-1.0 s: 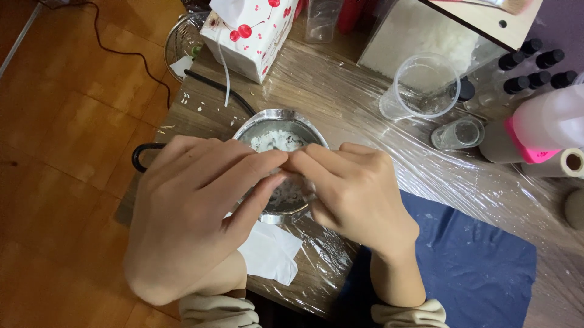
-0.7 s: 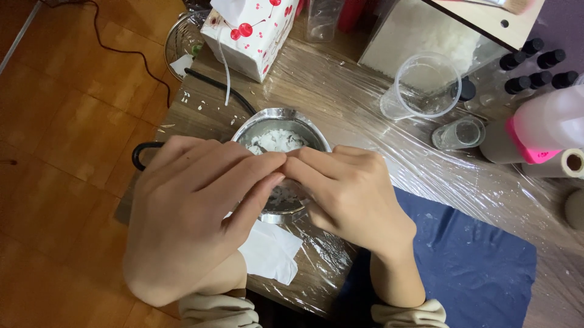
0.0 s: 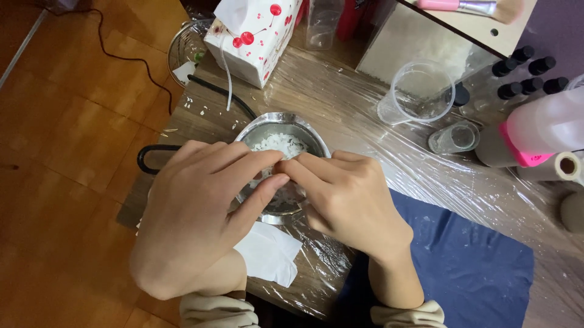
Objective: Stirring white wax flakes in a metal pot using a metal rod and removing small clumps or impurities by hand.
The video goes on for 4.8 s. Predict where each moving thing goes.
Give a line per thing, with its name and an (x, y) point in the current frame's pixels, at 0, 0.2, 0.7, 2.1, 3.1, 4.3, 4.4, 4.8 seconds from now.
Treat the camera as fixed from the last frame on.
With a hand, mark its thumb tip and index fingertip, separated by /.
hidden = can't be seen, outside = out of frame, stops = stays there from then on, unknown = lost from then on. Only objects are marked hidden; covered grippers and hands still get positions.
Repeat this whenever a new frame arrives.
metal stirring rod: hidden hidden (302, 185) (294, 182) (310, 199) (283, 205) stops
left hand: (281, 176)/(276, 167) (284, 179)/(275, 173) (281, 172)/(277, 160) (283, 182)/(278, 161) (279, 180)/(282, 160) (262, 190)/(278, 149) (258, 190)/(277, 149) (254, 192)/(276, 149)
right hand: (327, 189)/(297, 179) (327, 191)/(301, 182) (319, 174)/(294, 172) (315, 184)/(293, 183) (330, 185)/(303, 180) (312, 184)/(295, 188) stops

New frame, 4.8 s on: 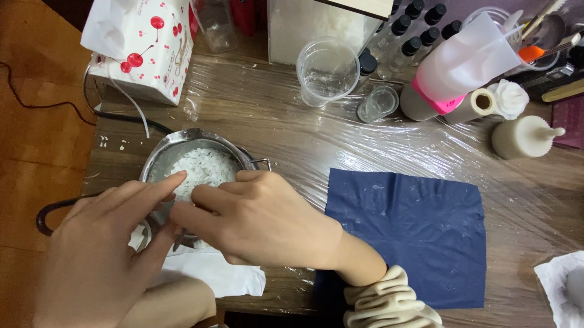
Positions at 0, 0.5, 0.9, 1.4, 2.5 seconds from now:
metal stirring rod: (179, 240) (179, 245) hidden hidden (204, 216)
left hand: (173, 226)/(183, 175) (173, 226)/(182, 176) (177, 220)/(187, 180) (174, 219)/(187, 180) (186, 210)/(187, 190)
right hand: (218, 207)/(196, 216) (205, 204)/(198, 219) (199, 197)/(200, 207) (224, 204)/(195, 209) (203, 198)/(193, 203)

